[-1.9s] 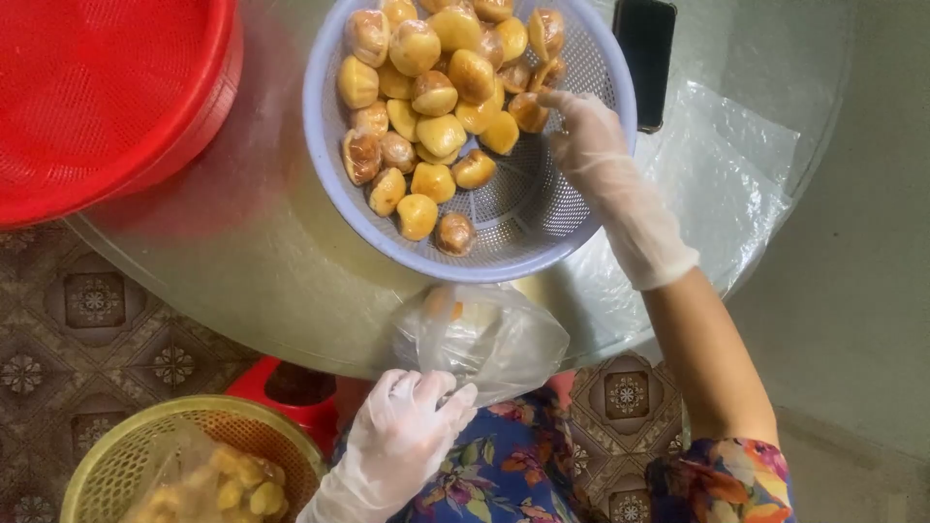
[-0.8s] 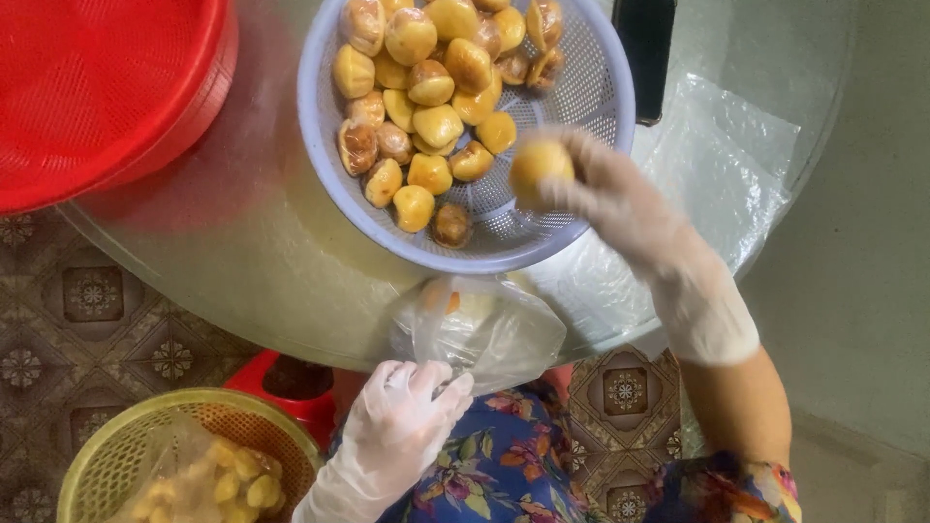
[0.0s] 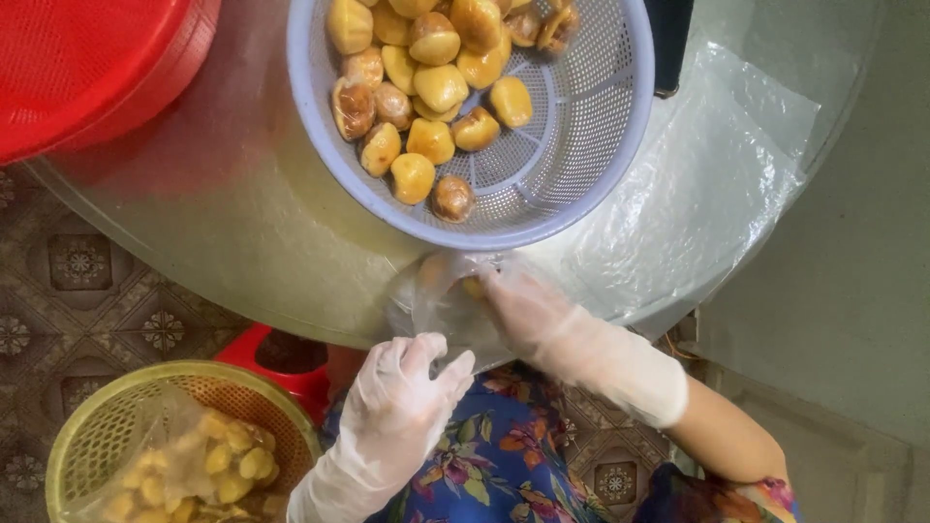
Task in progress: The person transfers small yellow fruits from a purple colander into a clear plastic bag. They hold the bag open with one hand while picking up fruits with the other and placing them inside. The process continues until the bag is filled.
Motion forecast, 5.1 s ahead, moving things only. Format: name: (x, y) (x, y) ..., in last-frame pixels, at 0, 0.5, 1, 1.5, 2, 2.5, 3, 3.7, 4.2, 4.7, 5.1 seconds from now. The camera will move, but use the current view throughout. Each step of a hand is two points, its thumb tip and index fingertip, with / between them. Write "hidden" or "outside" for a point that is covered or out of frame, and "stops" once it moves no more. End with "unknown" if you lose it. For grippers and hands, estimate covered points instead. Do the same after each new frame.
small yellow fruit: outside outside outside outside outside outside outside (526, 147) (494, 289) hidden hidden
left hand: (468, 360)/(437, 347) (459, 356)/(455, 351) (460, 358)/(436, 351) (459, 357)/(431, 347) (458, 357)/(432, 347) (456, 357)/(431, 342) (453, 358)/(457, 333) (443, 363)/(455, 332) (449, 349)/(426, 306) (450, 365)/(432, 323) (452, 358)/(436, 323)
right hand: (471, 308)/(465, 291) (499, 308)/(497, 284) (471, 296)/(484, 287) (474, 315)/(473, 300) (500, 276)/(490, 261) (503, 287)/(501, 286) (551, 178)/(541, 163) outside/(555, 11) (502, 325)/(471, 283) (477, 298)/(458, 274) (474, 293)/(472, 288)

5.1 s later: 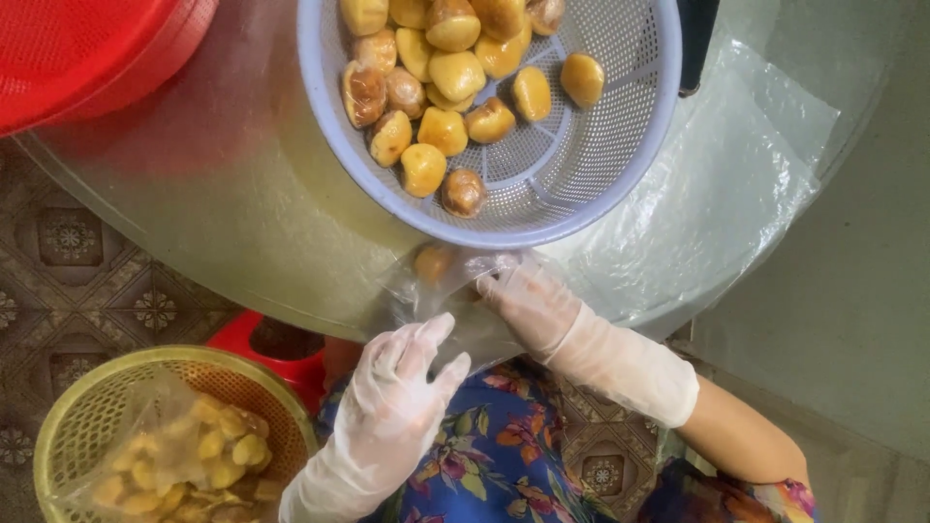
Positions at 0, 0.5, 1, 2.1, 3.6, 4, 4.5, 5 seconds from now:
clear plastic bag: (462, 301) (460, 299) (461, 299) (507, 299) (482, 298) (469, 310) (471, 310) (467, 284)
browned yellow fruit: (452, 25) (452, 25) (452, 25) (452, 25) (452, 25) (452, 25) (484, 163) (519, 313)
left hand: (461, 361)/(446, 324) (453, 366)/(457, 342) (458, 364)/(444, 323) (467, 278)/(480, 283) (474, 286)/(477, 283) (447, 43)/(449, 37) (452, 17)/(463, 20) (522, 320)/(522, 308)
right hand: (482, 292)/(480, 287) (488, 294)/(490, 304) (470, 280)/(457, 269) (539, 324)/(527, 322) (524, 312)/(523, 317) (525, 340)/(522, 319) (538, 338)/(532, 318) (535, 331)/(538, 299)

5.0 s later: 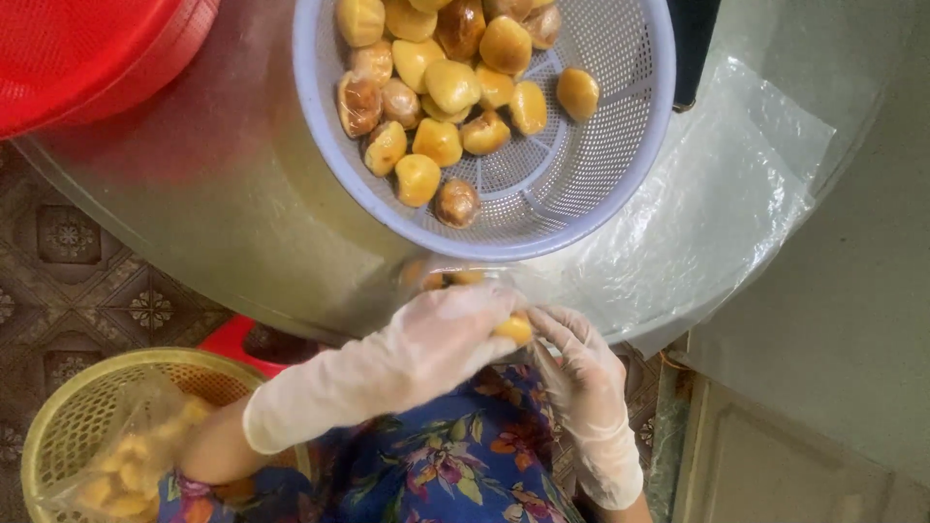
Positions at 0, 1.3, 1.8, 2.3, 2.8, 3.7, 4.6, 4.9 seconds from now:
clear plastic bag: (462, 298) (464, 307) (462, 305) (468, 304) (467, 329) (463, 347) (478, 317) (479, 317)
browned yellow fruit: (511, 330) hidden hidden hidden (502, 287) stops
small golden fruit: (484, 134) (484, 134) (484, 134) (484, 134) (494, 113) (550, 277) (497, 325) (492, 337)
left hand: (515, 337)/(515, 324) (500, 289)/(499, 287) (492, 291)/(491, 300) (503, 301)/(515, 300) (479, 129)/(481, 125) (536, 307)/(561, 255) (481, 335)/(491, 325) (482, 338)/(482, 328)
right hand: (529, 346)/(532, 315) (529, 339)/(527, 322) (521, 346)/(524, 332) (527, 348)/(527, 331) (533, 352)/(526, 334) (502, 370)/(488, 350) (502, 377)/(493, 362) (500, 376)/(493, 360)

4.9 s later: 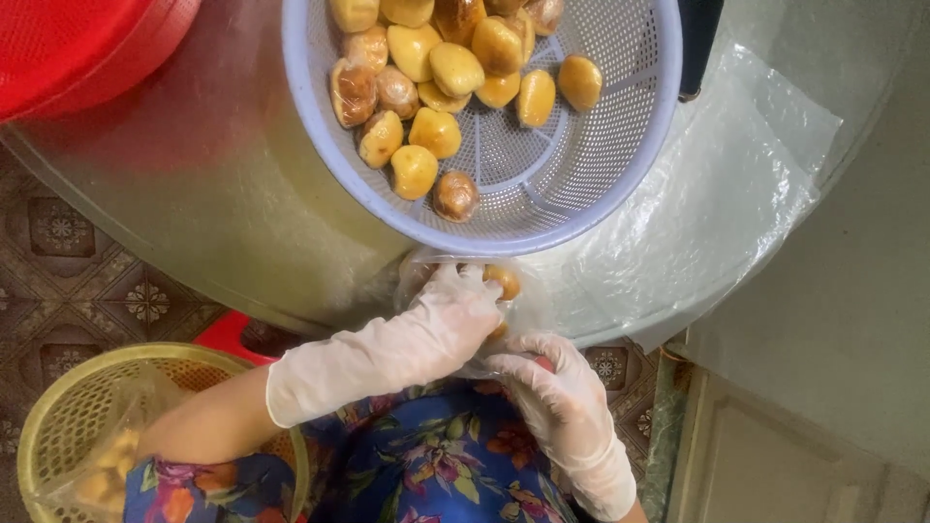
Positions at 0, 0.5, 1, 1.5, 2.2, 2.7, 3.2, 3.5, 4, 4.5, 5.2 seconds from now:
small golden fruit: (580, 81) (580, 81) (580, 81) (580, 81) (580, 81) (580, 81) (580, 81) (572, 75) (518, 288) (475, 301) (435, 313)
left hand: (480, 334)/(480, 324) (479, 318)/(487, 306) (475, 310)/(478, 297) (480, 327)/(490, 310) (484, 330)/(499, 306) (428, 354)/(455, 356) (447, 360)/(451, 365) (425, 370)/(445, 359) (432, 378)/(443, 367) (431, 386)/(448, 375) (439, 385)/(450, 376)
right hand: (498, 373)/(491, 358) (498, 374)/(489, 360) (500, 375)/(493, 359) (495, 379)/(489, 364) (503, 386)/(497, 373) (516, 390)/(510, 371) (629, 142)/(615, 117) (583, 61)/(578, 70) (520, 305)/(479, 247) (448, 364)/(446, 345) (446, 329)/(418, 317)

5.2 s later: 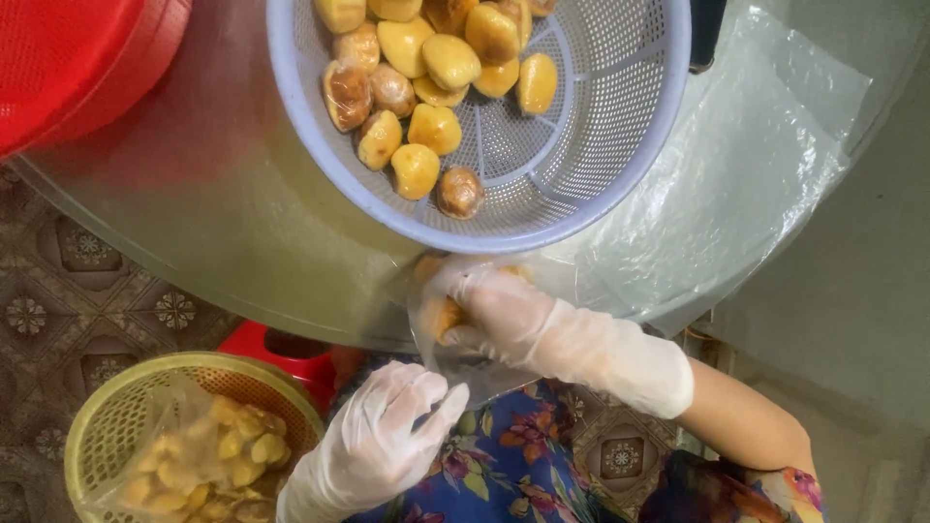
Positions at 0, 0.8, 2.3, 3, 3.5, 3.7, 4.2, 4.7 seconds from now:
clear plastic bag: (485, 323) (468, 321) (464, 329) (481, 334) (480, 327) (476, 326) (462, 322) (463, 322)
small yellow fruit: (536, 84) (536, 84) (536, 84) (536, 84) (532, 128) (520, 262) (445, 334) (448, 336)
left hand: (448, 394)/(458, 384) (429, 396)/(451, 383) (441, 394)/(443, 375) (463, 409)/(466, 387) (431, 384)/(449, 376) (425, 385)/(448, 381) (426, 389)/(448, 385) (433, 386)/(447, 382)
right hand: (456, 331)/(426, 321) (453, 309)/(453, 324) (496, 379)/(471, 358) (558, 91)/(553, 44) (521, 151)/(529, 120) (508, 289)/(501, 255) (435, 342)/(455, 326) (459, 299)/(469, 298)

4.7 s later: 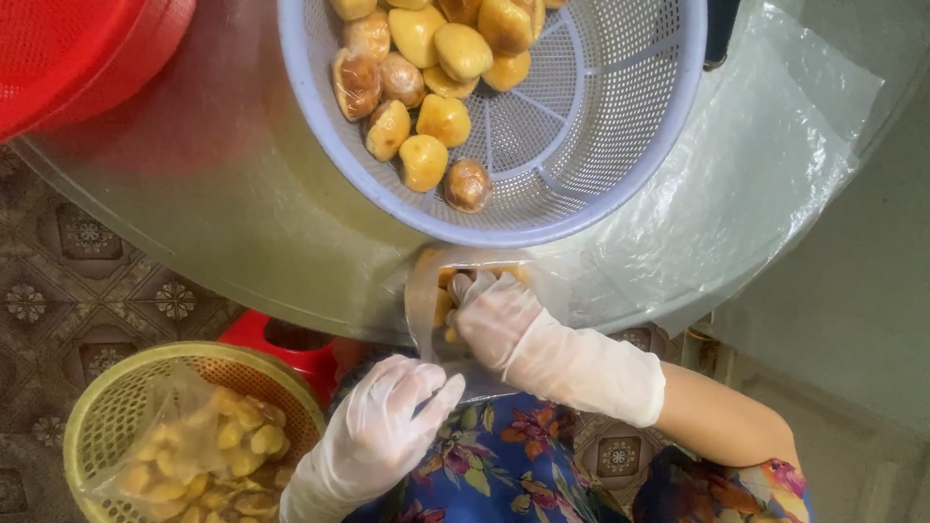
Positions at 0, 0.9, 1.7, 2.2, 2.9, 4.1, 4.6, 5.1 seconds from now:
clear plastic bag: (472, 317) (477, 334) (481, 348) (476, 335) (483, 336) (483, 339) (466, 332) (466, 333)
left hand: (441, 380)/(455, 376) (473, 403)/(475, 395) (464, 343)/(459, 317) (386, 332)/(431, 277) (417, 319)/(442, 271) (392, 319)/(438, 278) (426, 132)/(462, 105) (449, 149)/(470, 80)
right hand: (465, 294)/(475, 293) (470, 302)/(474, 299) (523, 363)/(522, 319) (545, 331)/(529, 297) (532, 344)/(524, 296) (531, 339)/(530, 298) (530, 343)/(521, 288) (524, 337)/(515, 286)

